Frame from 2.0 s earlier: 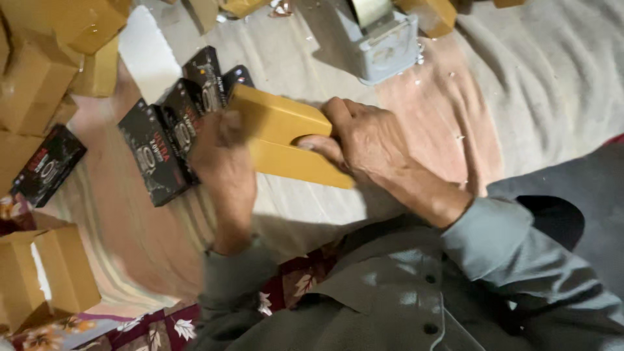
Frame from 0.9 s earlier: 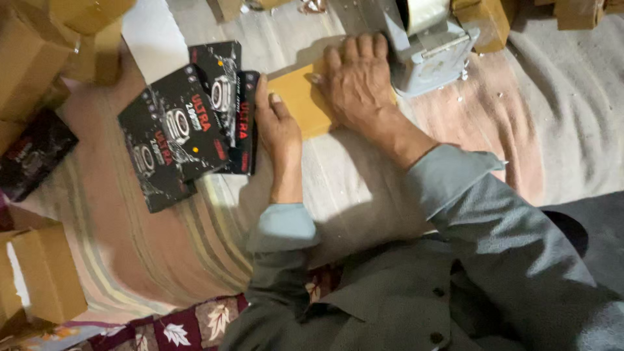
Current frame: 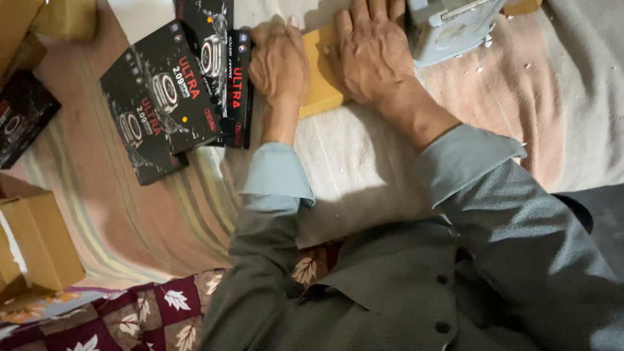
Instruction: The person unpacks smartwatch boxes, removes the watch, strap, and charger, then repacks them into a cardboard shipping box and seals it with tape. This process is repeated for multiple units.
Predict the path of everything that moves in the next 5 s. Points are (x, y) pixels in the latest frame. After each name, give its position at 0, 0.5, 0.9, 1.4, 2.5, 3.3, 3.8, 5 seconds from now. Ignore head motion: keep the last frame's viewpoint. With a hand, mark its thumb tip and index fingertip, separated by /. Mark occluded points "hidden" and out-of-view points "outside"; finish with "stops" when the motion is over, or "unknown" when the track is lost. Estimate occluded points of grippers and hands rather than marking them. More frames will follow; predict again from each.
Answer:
brown cardboard shipping box: (320, 68) (326, 60) (330, 59) (327, 84) (328, 99) (335, 88) (333, 86) (336, 82)
left hand: (297, 26)/(287, 31) (316, 74)/(294, 38) (321, 119)/(284, 40) (339, 118)/(326, 26) (314, 58)/(304, 59) (309, 83)/(285, 59) (311, 79)/(289, 60) (305, 83)/(289, 61)
right hand: (322, 52)/(347, 25) (323, 96)/(332, 34) (344, 108)/(345, 49) (355, 123)/(334, 20) (318, 64)/(328, 51) (348, 67)/(363, 33) (358, 65)/(364, 35) (368, 59)/(360, 29)

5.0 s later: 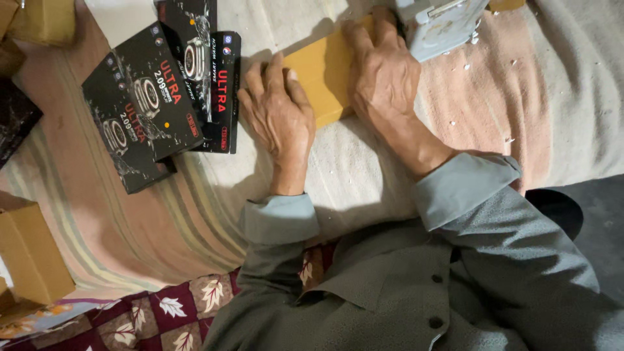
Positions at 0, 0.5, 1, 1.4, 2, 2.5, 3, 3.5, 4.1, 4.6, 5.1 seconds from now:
brown cardboard shipping box: (326, 76) (315, 82) (304, 107) (321, 83) (321, 81) (325, 93) (394, 183) hidden hidden hidden hidden
black smartwatch box lid: (192, 49) (192, 49) (192, 49) (192, 49) (192, 49) (192, 49) (192, 49) (192, 49) (192, 49) (184, 19) (320, 50)
left hand: (294, 77)/(277, 55) (284, 83)/(236, 65) (259, 118)/(269, 101) (313, 83)/(287, 57) (306, 70)/(295, 51) (327, 151)/(297, 74) (366, 224)/(355, 151) (335, 111)/(332, 96) (260, 77)/(248, 63) (212, 4)/outside outside
right hand: (358, 52)/(350, 21) (361, 62)/(371, 5) (365, 106)/(368, 74) (331, 66)/(352, 24) (324, 53)/(349, 28) (334, 115)/(343, 60) (435, 181)/(439, 145) outside (351, 123)/(352, 125) (359, 89)/(356, 86) (366, 80)/(350, 63)

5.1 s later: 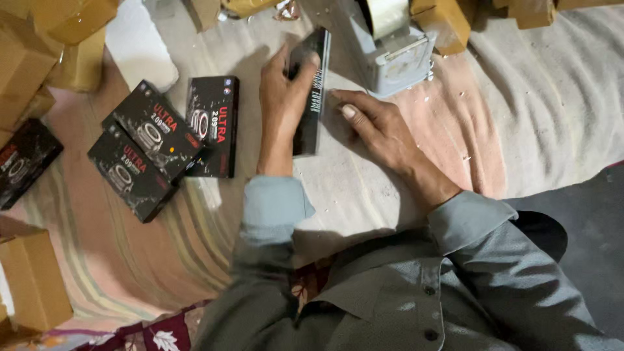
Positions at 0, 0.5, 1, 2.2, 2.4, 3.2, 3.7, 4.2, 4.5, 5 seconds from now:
black smartwatch box lid: (310, 90) (333, 96) (338, 97) (351, 93) (349, 92) (339, 87) (346, 92) (347, 94) (293, 88) (252, 103)
left hand: (318, 52)/(290, 41) (344, 112)/(323, 98) (329, 107)/(304, 67) (345, 105)/(317, 71) (343, 109)/(315, 73) (337, 102)/(307, 71) (340, 107)/(323, 77) (344, 111)/(321, 81) (303, 102)/(271, 78) (285, 108)/(258, 97)
right hand: (347, 111)/(335, 99) (348, 114)/(339, 94) (351, 104)/(345, 100) (363, 95)/(347, 117) (363, 97)/(349, 119) (361, 103)/(344, 101) (354, 112)/(339, 100) (357, 111)/(345, 99) (361, 112)/(358, 90) (357, 115)/(361, 83)

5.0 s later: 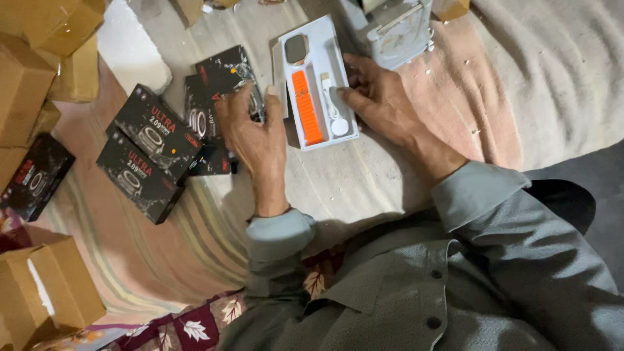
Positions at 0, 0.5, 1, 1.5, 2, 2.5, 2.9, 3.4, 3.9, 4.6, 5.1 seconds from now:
black smartwatch box lid: (232, 93) (214, 80) stops
white plastic watch tray: (318, 84) (309, 91) (267, 67) (274, 138) (273, 145) (248, 96) (260, 98) (262, 105) (267, 105) stops
smartwatch body: (296, 48) (319, 54) (342, 61) (340, 62) (338, 63) (336, 64) (335, 73) (334, 82) (336, 86) (353, 90) (354, 90)
orange strap half with holes: (307, 109) (324, 104) (325, 113) stops
orange strap half with buckle: hidden (343, 79) (364, 69) stops
white charger cable: (333, 107) (325, 104) (316, 99) stops
left hand: (269, 95)/(242, 86) (296, 109)/(293, 86) (287, 102)/(241, 64) (243, 157)/(276, 93) (242, 140)/(269, 95) (196, 84)/(255, 46) (222, 75)/(263, 33) (226, 79)/(268, 39) (232, 79)/(270, 42) (235, 75)/(274, 41) (232, 72)/(271, 38)
right hand: (344, 95)/(346, 60) (329, 114)/(317, 119) (365, 129)/(357, 129) (339, 71)/(337, 57) (334, 70)/(336, 55) (349, 39)/(333, 40) (375, 24)/(332, 49) (394, 20)/(331, 63) (392, 29)/(336, 66) (338, 101)/(336, 78) (365, 62)/(339, 68)

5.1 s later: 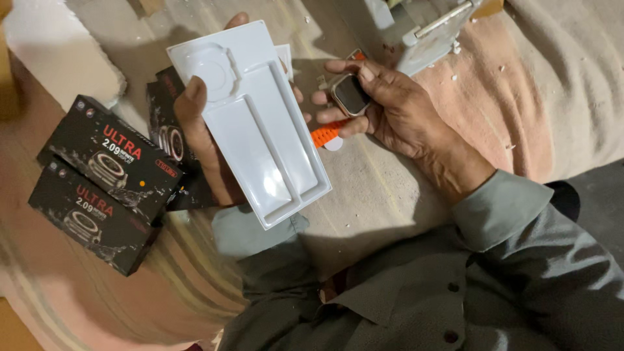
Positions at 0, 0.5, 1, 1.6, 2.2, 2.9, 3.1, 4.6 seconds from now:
white plastic watch tray: (251, 124) (248, 124) (250, 125) (251, 126) (274, 121) (296, 105) (302, 107) (207, 116)
smartwatch body: (350, 95) (345, 84) (354, 88) (362, 83) (305, 73) (250, 49) (249, 50) (158, 74)
orange strap half with holes: (328, 133) (328, 133) (328, 133) (328, 133) (328, 133) hidden hidden (338, 143)
left hand: (195, 85)/(241, 24) (192, 89)/(239, 25) (196, 91)/(242, 28) (195, 89)/(241, 30) (217, 70)/(257, 36) (234, 70)/(254, 40) (242, 80)/(248, 49) (140, 87)/(191, 57)
right hand: (369, 64)/(331, 66) (365, 94)/(334, 56) (374, 64)/(344, 79) (371, 80)/(338, 74) (317, 67)/(314, 86) (251, 81)/(287, 76) (249, 76)/(285, 68) (365, 125)/(367, 110)

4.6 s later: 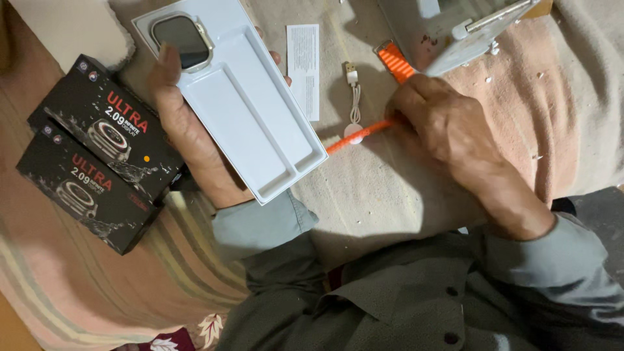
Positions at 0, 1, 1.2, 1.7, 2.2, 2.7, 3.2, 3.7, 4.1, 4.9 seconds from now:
white plastic watch tray: (232, 96) (290, 98) (248, 90) (254, 93) (294, 105) (303, 106) (243, 83) (281, 90) (322, 93) (330, 97)
smartwatch body: (181, 42) (251, 36) (193, 38) (203, 42) (260, 40) (274, 38) (183, 35) (230, 40) (283, 34) (295, 35)
orange strap half with holes: (359, 136) (320, 97) (279, 80) (284, 87) (321, 108) (339, 163) (277, 84) (314, 93) (353, 105) (357, 105)
orange strap half with buckle: (395, 61) (395, 61) (401, 68) (402, 77) (396, 98) (330, 109) (280, 82) (317, 89) (356, 107) (362, 96)
white charger cable: (354, 102) (354, 102) (354, 102) (354, 102) (354, 104) (355, 106) (355, 108) (371, 87) (360, 91) (355, 97)
left hand: (161, 55)/(218, 25) (223, 41)/(300, 19) (166, 56)/(226, 19) (171, 53)/(238, 17) (228, 43)/(303, 31) (235, 36)/(296, 31) (153, 47)/(215, 13) (202, 49)/(259, 16) (261, 38)/(329, 26) (271, 39)/(339, 31)
right hand: (392, 120)/(397, 104) (375, 108)/(382, 121) (430, 84)/(435, 80) (427, 88)/(429, 85) (432, 91)/(433, 70) (328, 79)/(324, 50) (369, 91)/(352, 85) (400, 105)/(412, 103) (388, 113)/(403, 116) (385, 103)/(387, 110)

